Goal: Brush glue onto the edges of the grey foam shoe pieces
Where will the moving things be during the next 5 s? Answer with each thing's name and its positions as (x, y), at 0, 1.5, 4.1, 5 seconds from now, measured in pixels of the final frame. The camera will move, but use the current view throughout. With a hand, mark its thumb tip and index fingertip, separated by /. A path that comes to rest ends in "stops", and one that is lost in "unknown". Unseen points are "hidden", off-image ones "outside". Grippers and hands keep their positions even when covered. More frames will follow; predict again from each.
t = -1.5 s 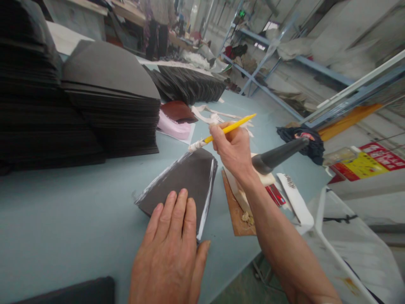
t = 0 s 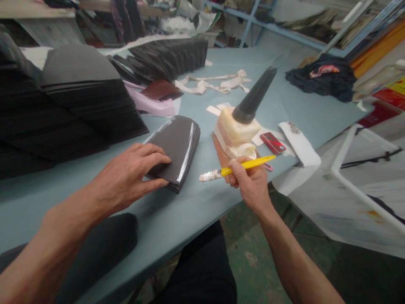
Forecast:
yellow-handled glue brush: (235, 169) (249, 189) (169, 273) (57, 265)
grey foam shoe piece: (172, 150) (172, 148) outside outside
left hand: (170, 178)/(170, 165) (182, 170)/(169, 163) unknown
right hand: (230, 158)/(231, 171) (248, 180)/(242, 192) (132, 296)/outside (28, 280)/(61, 266)

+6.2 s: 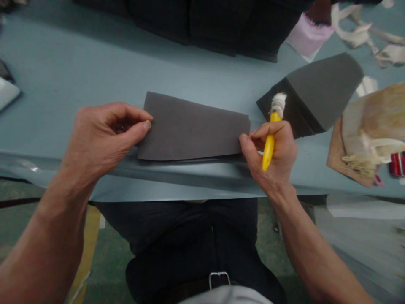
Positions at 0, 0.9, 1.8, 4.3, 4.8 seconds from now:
left hand: (149, 124)/(151, 121) (153, 126)/(154, 122) (158, 128)/(156, 124) unknown
right hand: (240, 137)/(256, 139) (241, 140)/(254, 143) (241, 141)/(252, 145) (242, 145)/(247, 147) (246, 146)/(249, 149)

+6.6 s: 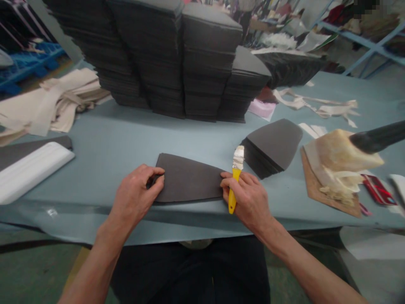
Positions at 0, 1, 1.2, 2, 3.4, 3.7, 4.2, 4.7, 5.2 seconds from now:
yellow-handled glue brush: (235, 178) (232, 172) (213, 170) (206, 169) (207, 171) (214, 174) (216, 173) stops
left hand: (162, 176)/(164, 174) (162, 178)/(162, 175) (162, 178)/(162, 175) (188, 176)/(181, 157) (182, 172)/(176, 155) (183, 173)/(177, 156) (184, 173)/(175, 155) (187, 173)/(178, 153) (203, 185)/(199, 163)
right hand: (225, 183)/(222, 187) (219, 180)/(217, 184) (202, 181)/(200, 185) (193, 183)/(193, 181) (194, 183)/(192, 176) (200, 186)/(199, 179) (202, 188)/(202, 178) stops

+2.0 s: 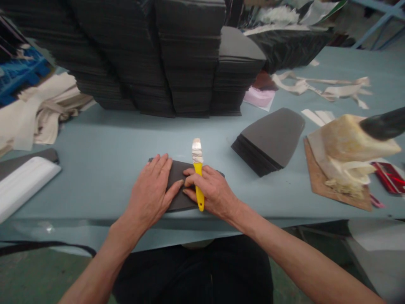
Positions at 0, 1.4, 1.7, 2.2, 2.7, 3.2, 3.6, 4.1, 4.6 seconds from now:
yellow-handled glue brush: (199, 173) (200, 175) (207, 177) (210, 175) (207, 172) (209, 173) (208, 173) (211, 177) (199, 177)
left hand: (180, 182)/(173, 161) (173, 178)/(168, 159) (174, 179)/(168, 160) (175, 179)/(167, 159) (178, 179)/(169, 157) (197, 190)/(192, 166) (174, 187)/(166, 162) stops
right hand: (185, 189)/(186, 187) (186, 189)/(185, 181) (193, 191)/(192, 184) (196, 192)/(195, 183) (196, 192)/(196, 180) (195, 194)/(195, 180) (197, 192)/(196, 180) (195, 200)/(195, 184) (183, 209)/(185, 185)

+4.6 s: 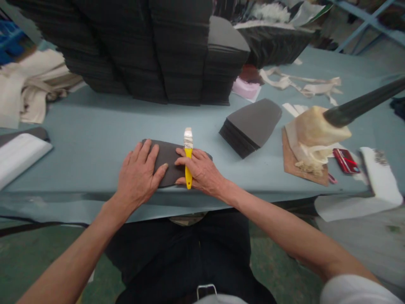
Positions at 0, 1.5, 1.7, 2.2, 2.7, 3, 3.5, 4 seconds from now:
yellow-handled glue brush: (189, 157) (190, 160) (189, 160) (191, 158) (203, 153) (204, 151) (204, 153) (187, 155)
left hand: (166, 164)/(157, 146) (173, 184)/(167, 152) (172, 184)/(166, 153) (169, 188)/(164, 156) (162, 182)/(159, 152) (161, 180)/(159, 151) (158, 180)/(158, 152) (171, 165)/(170, 147)
right hand: (173, 184)/(175, 164) (174, 185)/(175, 168) (174, 184)/(175, 167) (178, 191)/(178, 166) (186, 184)/(188, 159) (186, 182)/(189, 159) (185, 182)/(189, 159) (169, 175)/(173, 158)

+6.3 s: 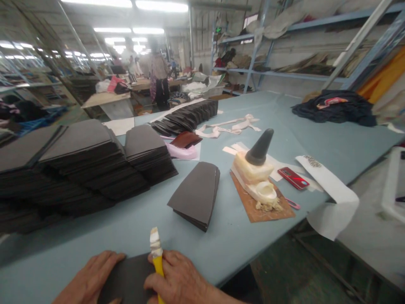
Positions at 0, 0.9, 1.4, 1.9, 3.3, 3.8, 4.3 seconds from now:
yellow-handled glue brush: (158, 263) (167, 266) (177, 256) (167, 262) (146, 279) (174, 160) (170, 117)
grey foam shoe piece: (132, 280) outside outside (98, 286) outside (140, 164) (143, 123)
small stack of grey foam pieces: (132, 284) outside outside (105, 271) (83, 296) (141, 166) (144, 125)
right hand: outside/(147, 281) (156, 296)/(153, 284) (160, 290)/(157, 273) (143, 294)/(154, 272) (125, 302)/(121, 300) (156, 167)/(166, 163) (149, 120)/(166, 114)

